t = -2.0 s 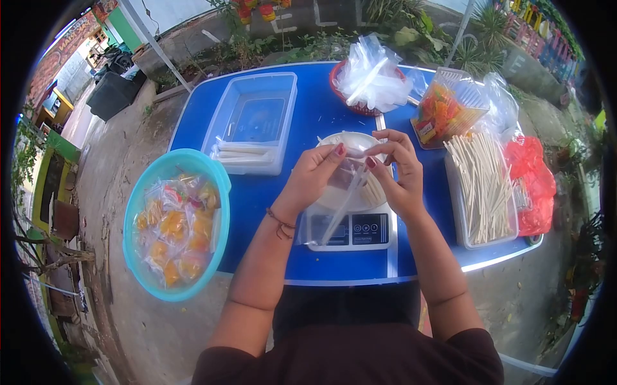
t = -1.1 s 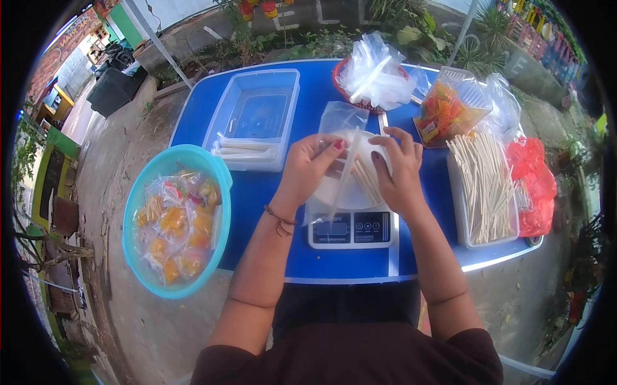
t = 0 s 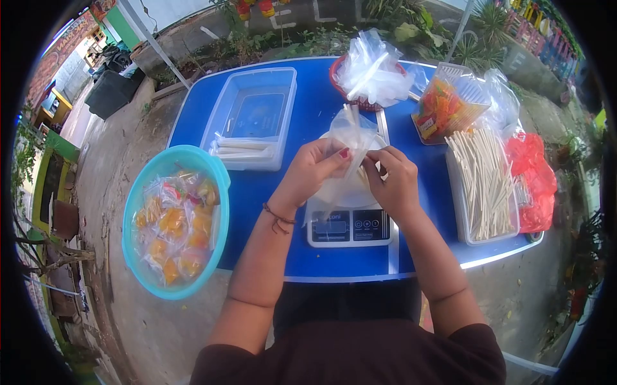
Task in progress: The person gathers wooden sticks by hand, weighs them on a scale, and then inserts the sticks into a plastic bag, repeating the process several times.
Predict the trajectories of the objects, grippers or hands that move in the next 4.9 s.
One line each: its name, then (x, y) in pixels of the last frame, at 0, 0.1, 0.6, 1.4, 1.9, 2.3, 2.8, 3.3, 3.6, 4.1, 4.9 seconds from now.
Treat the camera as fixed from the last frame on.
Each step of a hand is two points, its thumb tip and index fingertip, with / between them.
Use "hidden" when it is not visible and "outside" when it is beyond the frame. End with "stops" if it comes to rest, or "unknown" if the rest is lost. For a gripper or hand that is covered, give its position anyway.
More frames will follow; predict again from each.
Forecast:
clear plastic bag: (342, 168) (343, 169) (347, 167) (343, 173) (347, 180) (347, 181) (346, 186) (345, 182) (333, 159) (324, 156) (327, 159)
small bunch of wooden sticks: (359, 144) (363, 144) (373, 142) (452, 100) (395, 116) (389, 143) (362, 176) hidden hidden hidden hidden
small bunch of wooden sticks: hidden hidden hidden (368, 183) (368, 183) (368, 183) (368, 183) (368, 183) (368, 183) (352, 164) (356, 164)
left hand: (345, 152)/(352, 153) (345, 151)/(352, 153) (346, 152)/(352, 152) (355, 161)/(353, 154) (358, 159)/(362, 155) (359, 166)/(365, 163) (356, 161)/(364, 157) (351, 153)/(359, 148) (332, 138)/(345, 136) (313, 126)/(331, 127) (317, 127)/(336, 130)
right hand: (366, 162)/(367, 158) (364, 161)/(366, 156) (367, 154)/(368, 153) (425, 113)/(420, 112) (382, 125)/(383, 133) (389, 137)/(399, 111) (385, 145)/(380, 131) (376, 154)/(374, 145) (378, 151)/(384, 138) (361, 170)/(368, 173) (366, 172)/(370, 171)

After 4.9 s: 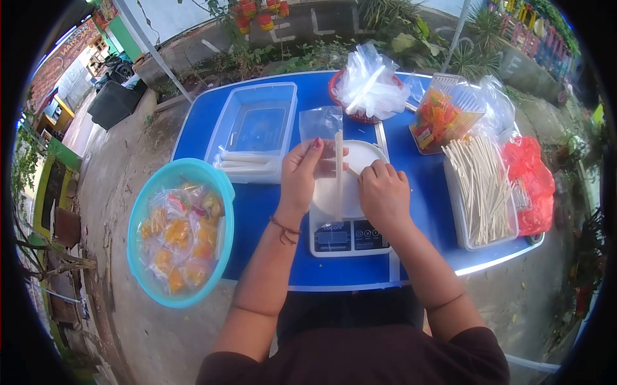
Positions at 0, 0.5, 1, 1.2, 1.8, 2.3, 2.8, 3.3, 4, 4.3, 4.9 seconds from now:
clear plastic bag: (328, 171) (330, 173) (341, 181) (342, 178) (349, 192) (354, 203) (354, 202) (350, 201) (339, 185) (329, 175) (330, 176)
small bunch of wooden sticks: (355, 175) (352, 163) (357, 150) (358, 149) (418, 128) (427, 135) (398, 158) (366, 198) hidden hidden hidden
small bunch of wooden sticks: hidden hidden hidden hidden (376, 194) (376, 194) (376, 194) (376, 194) (376, 194) (358, 176) (355, 184)
left hand: (317, 141)/(336, 143) (321, 143)/(338, 147) (336, 155)/(349, 158) (333, 152)/(346, 154) (360, 178)/(362, 172) (370, 195)/(371, 186) (365, 180)/(369, 178) (363, 180)/(368, 179) (342, 156)/(350, 159) (325, 144)/(335, 146) (326, 145)/(336, 148)
right hand: (366, 183)/(369, 182) (366, 176)/(371, 172) (368, 168)/(372, 163) (370, 165)/(368, 159) (403, 144)/(401, 145) (412, 144)/(406, 144) (396, 148)/(400, 126) (390, 153)/(403, 120) (379, 163)/(380, 147) (365, 183)/(368, 181) (366, 186)/(371, 182)

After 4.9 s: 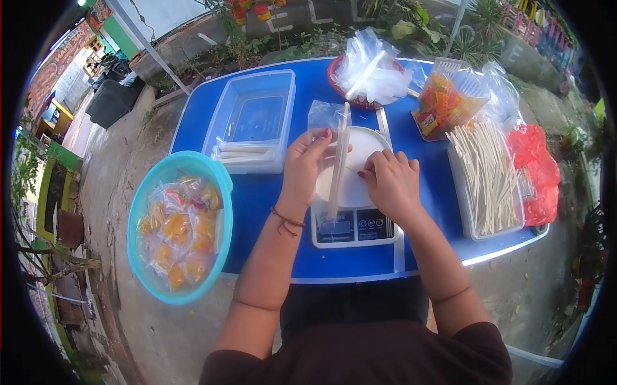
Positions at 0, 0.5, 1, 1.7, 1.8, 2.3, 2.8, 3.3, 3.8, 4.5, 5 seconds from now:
clear plastic bag: (331, 164) (331, 163) (332, 163) (347, 173) (348, 173) (351, 180) (351, 184) (352, 183) (348, 175) (368, 175) (347, 153)
small bunch of wooden sticks: (357, 172) (356, 171) (358, 168) (368, 142) (369, 142) (439, 129) (399, 136) (364, 181) hidden hidden hidden
left hand: (326, 132)/(337, 134) (324, 131)/(335, 134) (326, 132)/(336, 134) (346, 146)/(356, 145) (348, 148)/(356, 147) (366, 166)/(367, 160) (365, 165)/(370, 162) (359, 160)/(367, 158) (346, 144)/(360, 145) (367, 168)/(371, 165) (337, 139)/(342, 129)
right hand: (369, 173)/(373, 170) (367, 172)/(373, 171) (371, 172)/(374, 170) (374, 156)/(376, 152) (375, 158)/(378, 154) (429, 133)/(430, 126) (398, 136)/(406, 114) (396, 142)/(388, 125) (373, 161)/(371, 139) (405, 139)/(405, 135) (355, 169)/(356, 170)

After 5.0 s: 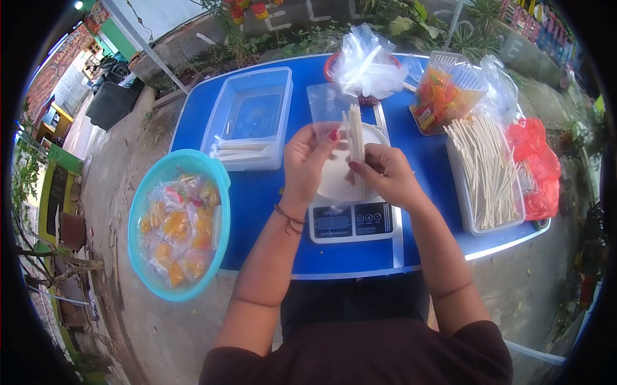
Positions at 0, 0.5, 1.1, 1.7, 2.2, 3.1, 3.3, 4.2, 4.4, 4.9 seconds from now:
clear plastic bag: (342, 147) (324, 153) (321, 150) (307, 148) (305, 150) (310, 141) stops
left hand: (332, 134)/(337, 124) (304, 100)/(278, 86) (319, 146)/(310, 131) (304, 142)/(297, 133) (297, 144)/(298, 136) (315, 146)/(320, 138) (317, 147)/(320, 139) (314, 146)/(318, 138) (315, 145)/(317, 134) (294, 138)/(311, 132)
right hand: (351, 163)/(352, 165) (343, 180)/(349, 184) (341, 175)/(343, 167) (348, 166)/(347, 158) (349, 170)/(337, 152) (357, 168)/(338, 139) (354, 167)/(332, 143) (349, 166)/(338, 143) (350, 170)/(335, 143) (356, 167)/(336, 146)

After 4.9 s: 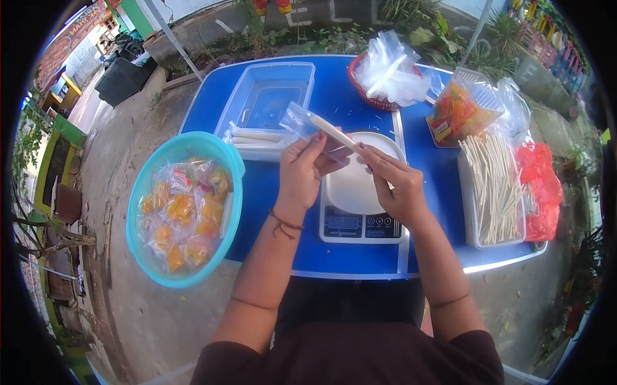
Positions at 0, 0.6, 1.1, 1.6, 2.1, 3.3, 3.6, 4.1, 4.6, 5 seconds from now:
clear plastic bag: (335, 141) (338, 143) (338, 144) (339, 144) (333, 141) (257, 129) (252, 129) (258, 131) stops
left hand: (319, 133)/(336, 130) (332, 136)/(341, 128) (333, 136)/(342, 126) (333, 137)/(342, 123) (331, 137)/(324, 122) (289, 136)/(264, 118) (289, 138)/(263, 117) (354, 163)/(352, 134) (418, 193)/(420, 173) (479, 215)/(484, 201)
right hand: (376, 170)/(360, 146) (373, 167)/(363, 149) (372, 171)/(363, 153) (374, 162)/(369, 154) (370, 165)/(365, 155) (272, 121)/(273, 121) (269, 122)/(268, 121) (367, 142)/(361, 133) (439, 189)/(442, 178) (508, 207)/(510, 217)

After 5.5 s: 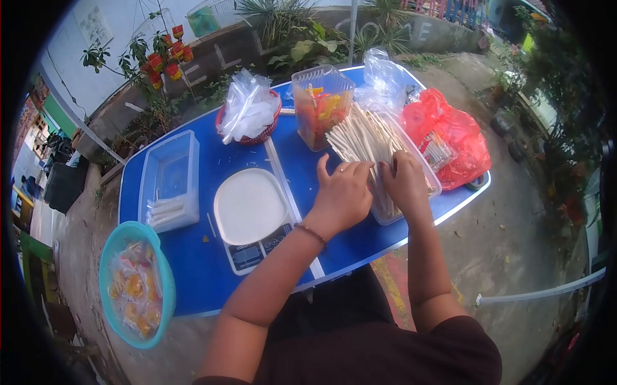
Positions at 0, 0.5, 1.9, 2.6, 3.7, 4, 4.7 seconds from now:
thick bundle of wooden sticks: (394, 162) (406, 156) (401, 140) (403, 130) (227, 183) (224, 188) (261, 177)
left hand: (362, 189)/(370, 165) (370, 154)/(364, 144) (397, 154)/(401, 142) (407, 139)/(415, 122) (236, 178)/(234, 163) (228, 180)/(243, 178) (265, 164)/(276, 164)
right hand: (385, 163)/(395, 165) (405, 161)/(409, 169) (395, 170)/(398, 172) (397, 163)/(397, 149) (246, 202)/(238, 187) (253, 203)/(247, 191) (323, 192)/(321, 188)

